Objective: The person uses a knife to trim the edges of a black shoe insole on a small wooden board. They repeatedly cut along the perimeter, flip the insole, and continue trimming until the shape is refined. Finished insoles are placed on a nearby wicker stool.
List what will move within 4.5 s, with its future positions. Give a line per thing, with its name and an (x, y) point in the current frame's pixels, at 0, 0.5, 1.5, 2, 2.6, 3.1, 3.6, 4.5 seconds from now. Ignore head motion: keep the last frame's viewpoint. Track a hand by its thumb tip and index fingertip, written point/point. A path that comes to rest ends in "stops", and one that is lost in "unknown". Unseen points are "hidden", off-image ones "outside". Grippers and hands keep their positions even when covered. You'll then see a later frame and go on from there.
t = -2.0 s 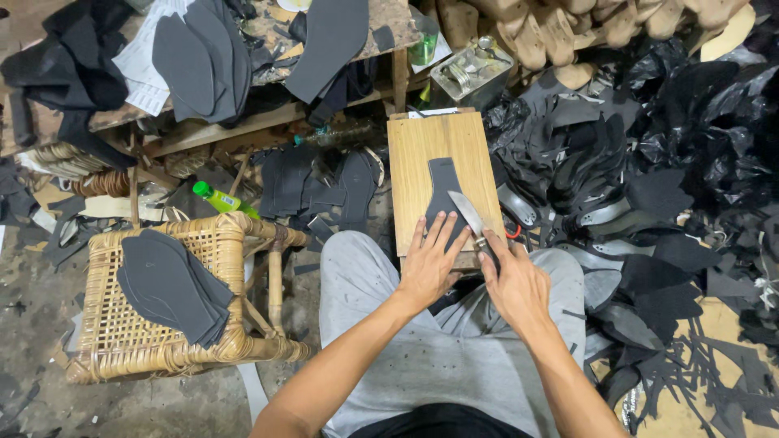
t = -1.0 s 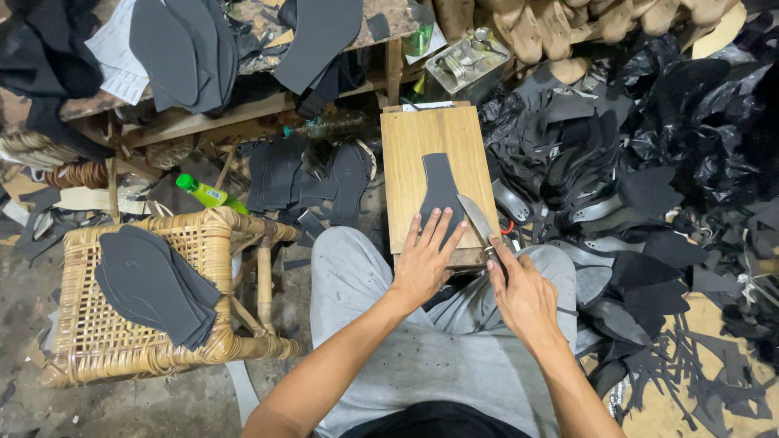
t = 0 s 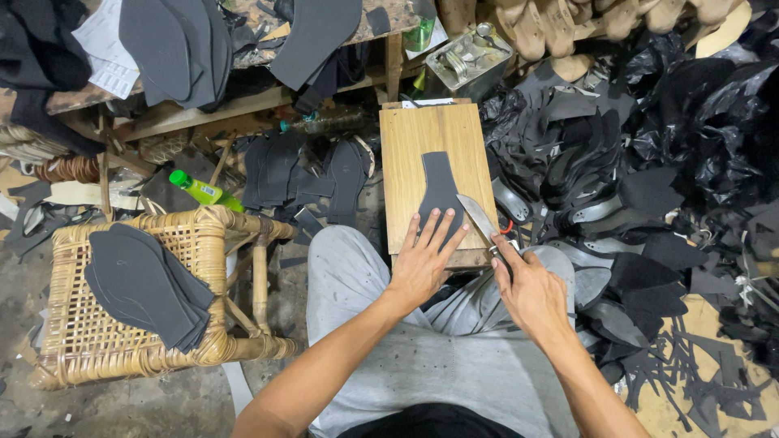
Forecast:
knife with dark handle: (487, 232) (487, 232) (481, 221) (476, 217) (468, 212) (466, 208) (463, 202) (460, 195)
right hand: (496, 262)/(496, 234) (495, 261)/(495, 232) (488, 251)/(489, 223) (482, 247)/(484, 220) (472, 243)/(478, 215) (467, 240)/(473, 210) (464, 233)/(471, 206) (461, 228)/(466, 197)

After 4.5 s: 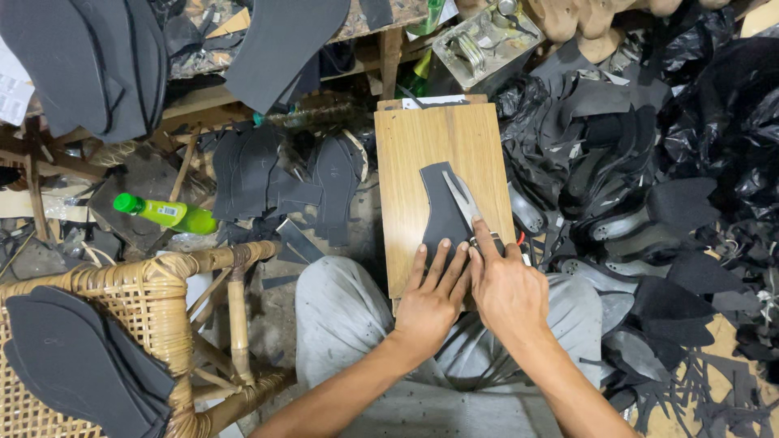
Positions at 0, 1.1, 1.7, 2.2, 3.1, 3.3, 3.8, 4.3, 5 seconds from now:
black shoe insole: (444, 221) (451, 225) (456, 207) (453, 206) (450, 205) stops
knife with dark handle: (471, 214) (464, 148) (497, 232) (483, 237) (472, 216) (470, 213) (467, 208) (464, 205) (461, 199)
left hand: (457, 300)/(468, 259) (458, 305)/(476, 266) (470, 262)/(456, 221) (455, 218)/(424, 184) (454, 218)/(425, 182) (452, 217)/(427, 181) (453, 223)/(429, 184) stops
right hand: (472, 255)/(479, 217) (471, 171)/(474, 149) (504, 267)/(511, 235) (483, 274)/(490, 241) (467, 251)/(477, 219) (465, 249)/(476, 217) (464, 243)/(473, 212) (462, 239)/(471, 208) (458, 231)/(468, 200)

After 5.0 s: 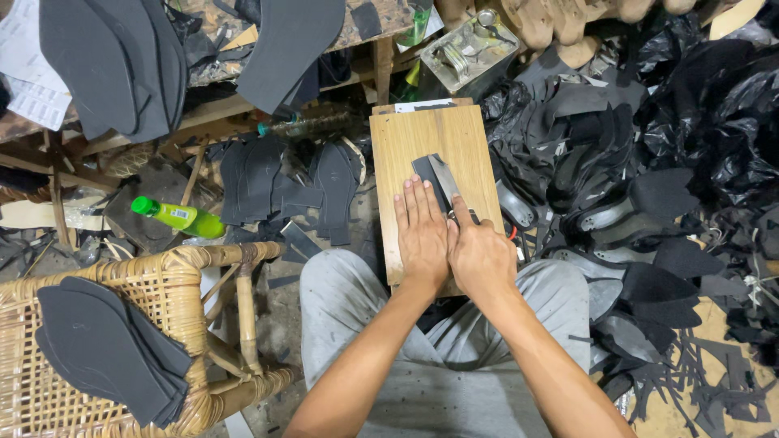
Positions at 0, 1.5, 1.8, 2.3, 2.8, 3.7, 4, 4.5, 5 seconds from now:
black shoe insole: (439, 198) (443, 202) (441, 230) (471, 321) (463, 354) (471, 369) (447, 258) (438, 221) (433, 214)
knife with dark handle: (452, 195) (478, 183) (501, 207) (542, 241) (533, 276) (625, 245) (537, 210) (463, 242) (452, 225)
left hand: (450, 221)/(422, 183) (463, 227)/(422, 180) (447, 219)/(409, 178) (466, 302)/(491, 273) (459, 340)/(467, 319) (473, 329)/(490, 314) (443, 217)/(445, 207) (429, 213)/(402, 185) (429, 216)/(405, 187)
right hand: (449, 224)/(458, 196) (471, 205)/(475, 200) (482, 230)/(486, 219) (487, 321)/(516, 237) (469, 374)/(505, 272) (530, 330)/(577, 233) (511, 253)/(527, 220) (467, 275)/(474, 247) (452, 257)/(460, 231)

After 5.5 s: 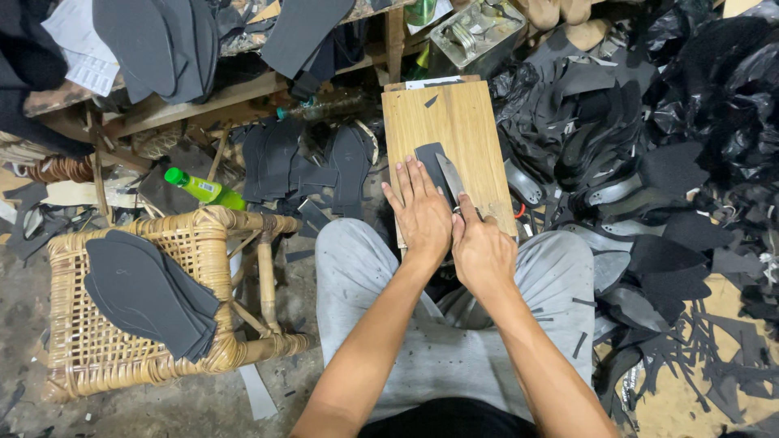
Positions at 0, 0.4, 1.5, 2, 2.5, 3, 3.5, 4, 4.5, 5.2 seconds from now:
black shoe insole: (442, 189) (442, 187) (438, 180) (438, 178) (438, 179) (437, 179) (443, 182) (443, 177) stops
knife with dark handle: (456, 190) (454, 186) (452, 179) (452, 175) (453, 179) (450, 174) (454, 153) (485, 185) (459, 198) (456, 197)
left hand: (439, 191)/(415, 163) (439, 192)/(416, 164) (442, 194)/(415, 164) (443, 191)/(416, 162) (441, 194)/(415, 162) (439, 191)/(415, 162) (439, 185)/(414, 157) (456, 228)/(438, 190) (471, 257)/(448, 197) (454, 242)/(452, 203)
right hand: (455, 217)/(464, 195) (453, 212)/(462, 190) (450, 207)/(458, 186) (448, 200)/(458, 177) (449, 205)/(460, 182) (447, 201)/(458, 180) (458, 169)/(463, 154) (488, 202)/(495, 185) (464, 227)/(466, 201) (456, 224)/(461, 199)

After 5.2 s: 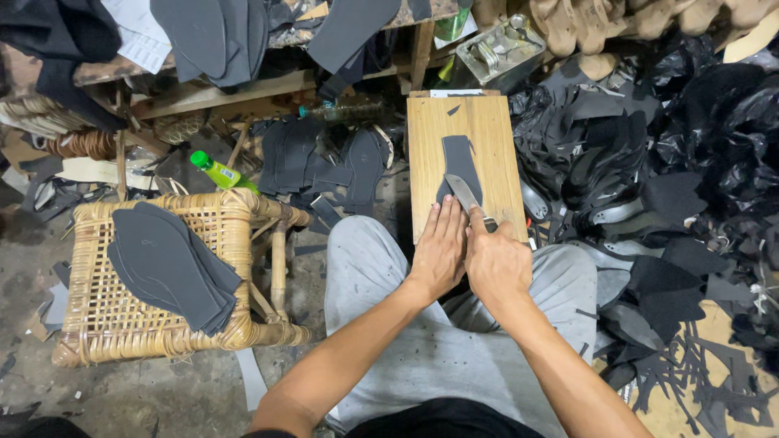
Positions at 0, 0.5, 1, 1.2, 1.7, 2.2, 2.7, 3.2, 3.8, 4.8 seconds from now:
knife with dark handle: (471, 204) (470, 202) (468, 198) (467, 197) (468, 197) (469, 193) (467, 190) (464, 183) (470, 181) (466, 175)
left hand: (464, 248)/(465, 211) (459, 256)/(461, 211) (457, 260)/(459, 214) (461, 258)/(459, 215) (460, 258)/(458, 212) (461, 257)/(460, 209) (458, 259)/(458, 211) (462, 260)/(456, 206) (467, 263)/(461, 204) (472, 263)/(460, 203)
right hand: (469, 230)/(475, 207) (467, 229)/(473, 205) (465, 226)/(470, 201) (463, 224)/(470, 198) (464, 222)/(469, 198) (466, 219)/(471, 194) (461, 217)/(467, 191) (458, 207)/(462, 182) (466, 207)/(470, 182) (462, 201)/(465, 176)

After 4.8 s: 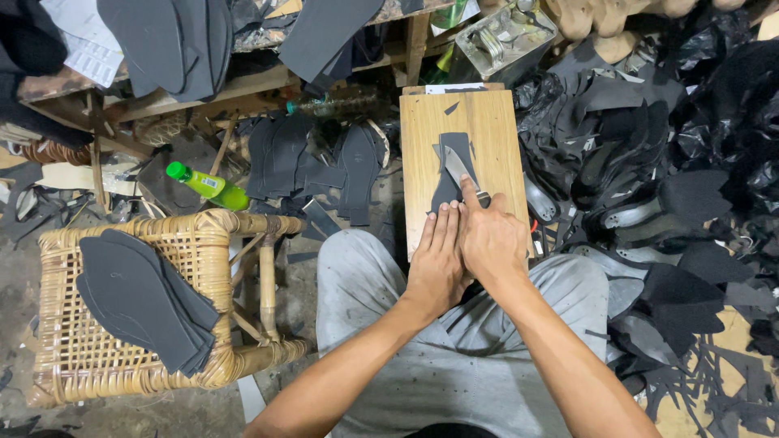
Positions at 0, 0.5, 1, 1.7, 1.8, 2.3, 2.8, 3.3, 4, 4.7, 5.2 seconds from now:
black shoe insole: (449, 186) (452, 187) (450, 186) (447, 185) (446, 186) (446, 186) (460, 187) (481, 202) (504, 241) (494, 217) (466, 181)
knife with dark handle: (466, 179) (471, 179) (467, 174) (464, 170) (463, 169) (460, 165) (495, 158) (507, 181) (521, 211) (554, 210) (488, 197)
left hand: (473, 271)/(460, 210) (464, 277)/(460, 212) (463, 276)/(458, 213) (465, 280)/(456, 213) (465, 281)/(456, 214) (464, 282)/(453, 219) (479, 242)/(443, 189) (495, 239)/(475, 199) (529, 268)/(505, 193) (485, 218)/(476, 188) (471, 215)/(458, 183)
right hand: (462, 208)/(466, 180) (470, 209)/(472, 181) (465, 206)/(469, 173) (463, 200)/(465, 170) (462, 199)/(465, 169) (459, 194)/(461, 163) (486, 172)/(498, 151) (497, 211)/(491, 197) (516, 239)/(502, 227) (518, 231)/(534, 200) (491, 225)/(496, 198)

